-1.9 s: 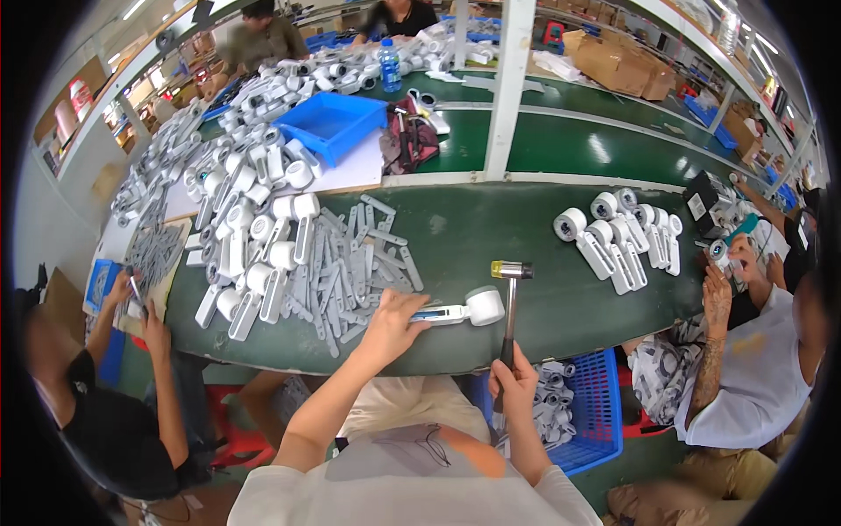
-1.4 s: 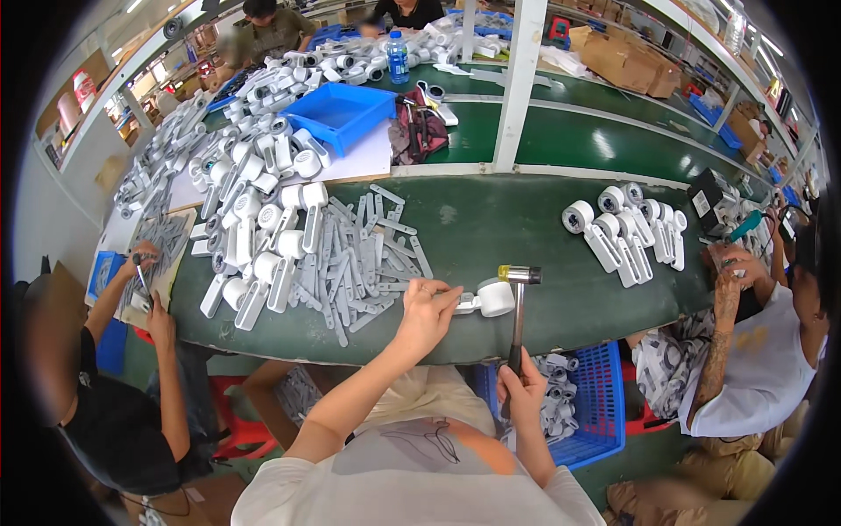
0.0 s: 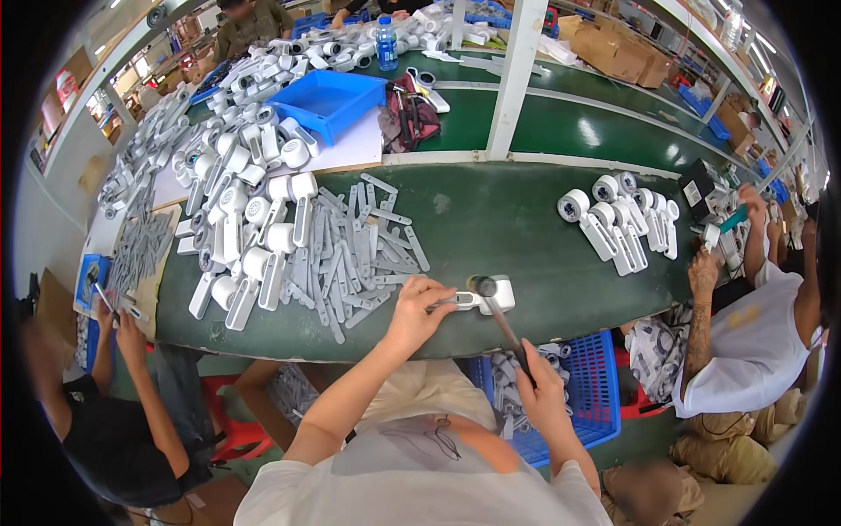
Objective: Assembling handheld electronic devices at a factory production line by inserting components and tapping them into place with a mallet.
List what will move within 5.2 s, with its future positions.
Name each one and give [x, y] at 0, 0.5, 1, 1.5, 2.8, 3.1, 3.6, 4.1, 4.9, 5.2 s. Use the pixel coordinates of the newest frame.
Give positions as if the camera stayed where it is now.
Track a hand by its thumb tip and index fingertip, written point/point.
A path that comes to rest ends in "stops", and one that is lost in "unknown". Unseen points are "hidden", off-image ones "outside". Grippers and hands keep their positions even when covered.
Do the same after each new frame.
mallet with yellow tip: [505, 326] [494, 330] [486, 337] [515, 332] [499, 340] [494, 337] [490, 343] [496, 341] [509, 339] [507, 338]
right hand: [518, 371]/[521, 342] [511, 374]/[514, 344] [507, 378]/[509, 349] [517, 378]/[527, 351] [510, 383]/[517, 355] [507, 379]/[514, 351] [507, 385]/[511, 356] [510, 381]/[514, 354] [516, 380]/[524, 354] [514, 379]/[521, 352]

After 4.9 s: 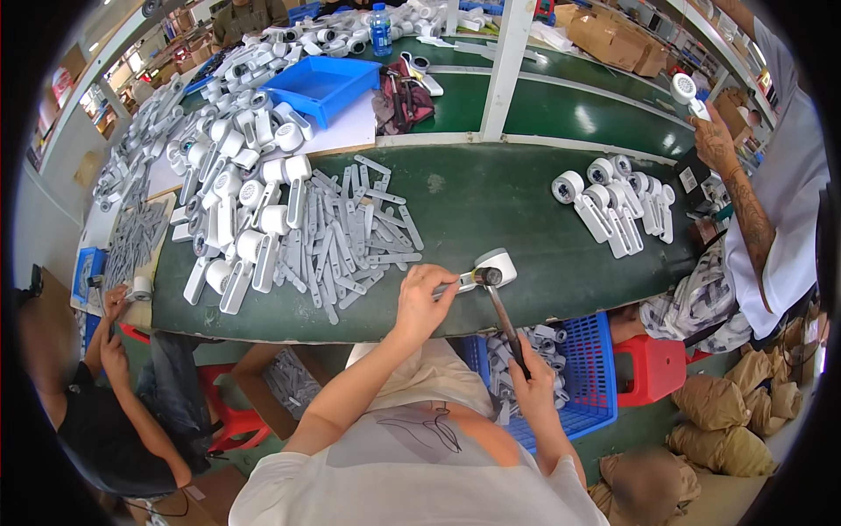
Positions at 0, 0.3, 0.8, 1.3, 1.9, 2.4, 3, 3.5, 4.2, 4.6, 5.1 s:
mallet with yellow tip: [505, 320] [503, 318] [513, 309] [492, 314] [492, 313] [495, 318] [476, 326] [467, 323] [458, 327] [493, 315] [514, 313]
left hand: [453, 286]/[453, 277] [455, 285]/[453, 268] [453, 286]/[448, 259] [439, 286]/[434, 263] [440, 296]/[434, 279] [442, 295]/[435, 281] [437, 299]/[429, 284] stops
right hand: [512, 361]/[520, 335] [509, 360]/[516, 332] [521, 351]/[527, 320] [510, 360]/[511, 331] [510, 355]/[514, 323] [506, 359]/[512, 329] [494, 368]/[497, 339] [489, 364]/[490, 334] [486, 365]/[487, 336] [508, 358]/[513, 329] [526, 350]/[533, 324]

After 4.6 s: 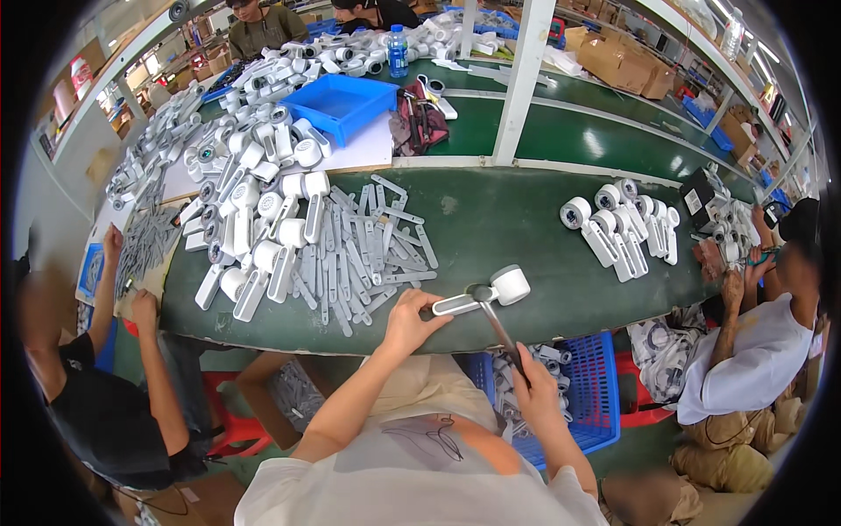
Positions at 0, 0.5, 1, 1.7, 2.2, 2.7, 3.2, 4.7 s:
mallet with yellow tip: [501, 331] [521, 329] [534, 320] [551, 265] [551, 268] [561, 260] [634, 238] [589, 240]
white handheld fan: [482, 296] [480, 294] [489, 291] [393, 251] hidden hidden hidden hidden
white handheld fan: [589, 230] [589, 230] [589, 230] [589, 230] [589, 230] [589, 230] [589, 230] [475, 225]
white handheld fan: [612, 241] [612, 241] [612, 241] [612, 241] [612, 241] [612, 241] [612, 241] [497, 245]
left hand: [445, 318]/[440, 302] [446, 315]/[439, 301] [458, 312]/[454, 293] [378, 276]/[373, 250] [212, 214]/[205, 202] [210, 215]/[195, 204] [399, 208]/[404, 185] [485, 280]/[464, 259]
right hand: [514, 373]/[519, 345] [531, 366]/[538, 340] [539, 350]/[541, 328] [539, 299]/[548, 277] [540, 301]/[547, 280] [549, 297]/[552, 282] [626, 249]/[631, 244] [598, 271]/[603, 264]

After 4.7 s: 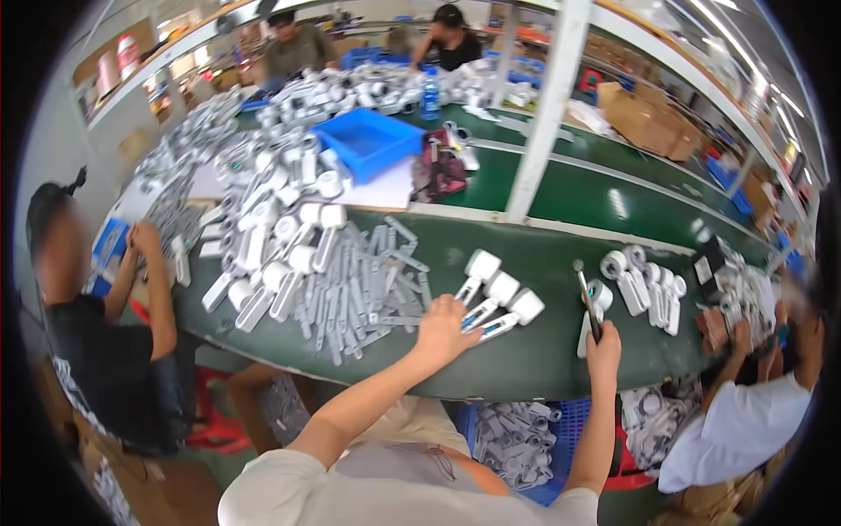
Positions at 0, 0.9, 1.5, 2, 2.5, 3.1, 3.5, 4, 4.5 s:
mallet with yellow tip: [589, 305] [543, 322] [547, 327] [462, 360] [425, 393] [449, 350] [449, 347] [445, 322] [445, 322]
white handheld fan: [474, 280] [451, 294] [451, 294] [451, 294] [425, 312] [410, 311] [412, 308] [404, 332] [405, 330]
white handheld fan: [489, 304] [453, 300] stops
white handheld fan: [510, 318] [486, 325] stops
white handheld fan: [591, 318] [511, 341] stops
gray plastic cover strip: hidden [388, 271] [424, 281] [418, 321] [393, 325] [362, 358] [402, 357] [365, 374] [374, 376]
left hand: [478, 333]/[460, 311] [363, 294]/[380, 286] [417, 296]/[410, 279] [428, 330]/[416, 322] [389, 335]/[382, 327] [383, 369]/[364, 343] [411, 361]/[391, 341] [370, 375]/[368, 352] [370, 372]/[365, 354]
right hand: [593, 336]/[599, 330] [529, 358]/[531, 361] [528, 360]/[530, 364] [460, 398]/[461, 399] [443, 429]/[445, 430] [454, 383]/[461, 365] [450, 379]/[458, 360] [419, 361]/[419, 336] [378, 367]/[365, 349]

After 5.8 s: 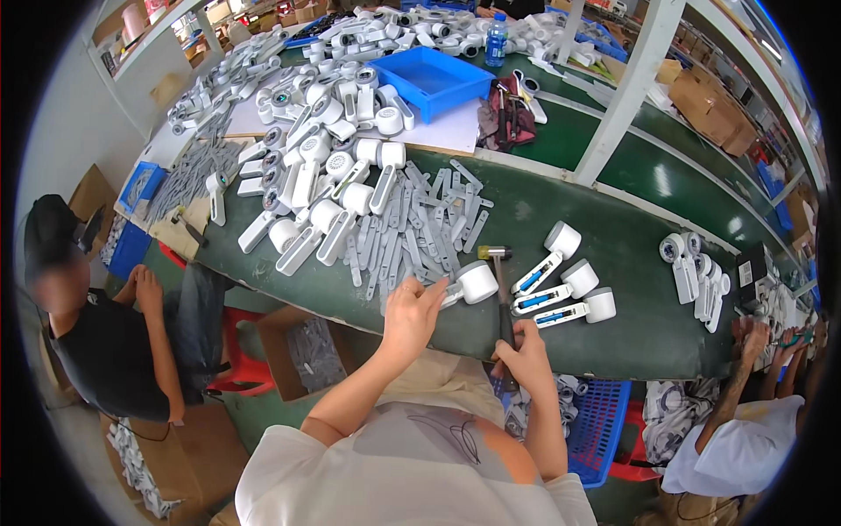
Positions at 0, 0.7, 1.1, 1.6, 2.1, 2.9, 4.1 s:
mallet with yellow tip: [503, 300] [500, 321] [487, 326] [491, 328] [490, 328] [467, 347] [448, 344]
left hand: [440, 298]/[443, 284] [438, 305]/[441, 289] [440, 303]/[442, 287] [441, 301]/[440, 288] [436, 313]/[430, 291] [428, 320]/[409, 281] [431, 318]/[400, 274]
right hand: [500, 344]/[511, 331] [499, 379]/[511, 346] [496, 382]/[503, 350] [507, 379]/[511, 348] [504, 378]/[514, 347] [486, 388]/[489, 358] [481, 390]/[480, 362]

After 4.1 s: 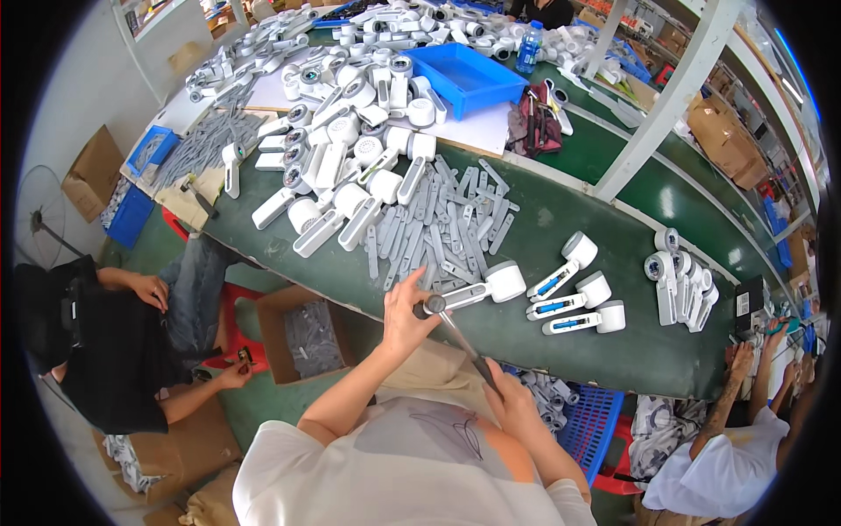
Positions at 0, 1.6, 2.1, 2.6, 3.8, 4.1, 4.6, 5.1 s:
mallet with yellow tip: [464, 342] [513, 328] [530, 319] [521, 321] [534, 327] [560, 334] [562, 347] [553, 338]
white handheld fan: [481, 291] [482, 289] [454, 275] [261, 130] [273, 128] stops
white handheld fan: [565, 268] [565, 268] [565, 268] [565, 268] [565, 268] [563, 267] [530, 278] [514, 301]
gray plastic cover strip: [459, 297] [465, 294] [442, 283] hidden hidden hidden hidden hidden
left hand: [444, 314]/[420, 268] [450, 313]/[454, 291] [428, 288]/[438, 266] [294, 132]/[293, 115] [496, 228]/[490, 216] [559, 276]/[548, 258] [508, 302]/[500, 280] [481, 320]/[469, 303]
right hand: [489, 390]/[492, 362] [517, 378]/[527, 350] [518, 367]/[529, 343] [510, 369]/[520, 345] [518, 375]/[531, 352] [533, 380]/[549, 358] [534, 393]/[551, 370] [528, 387]/[543, 363]

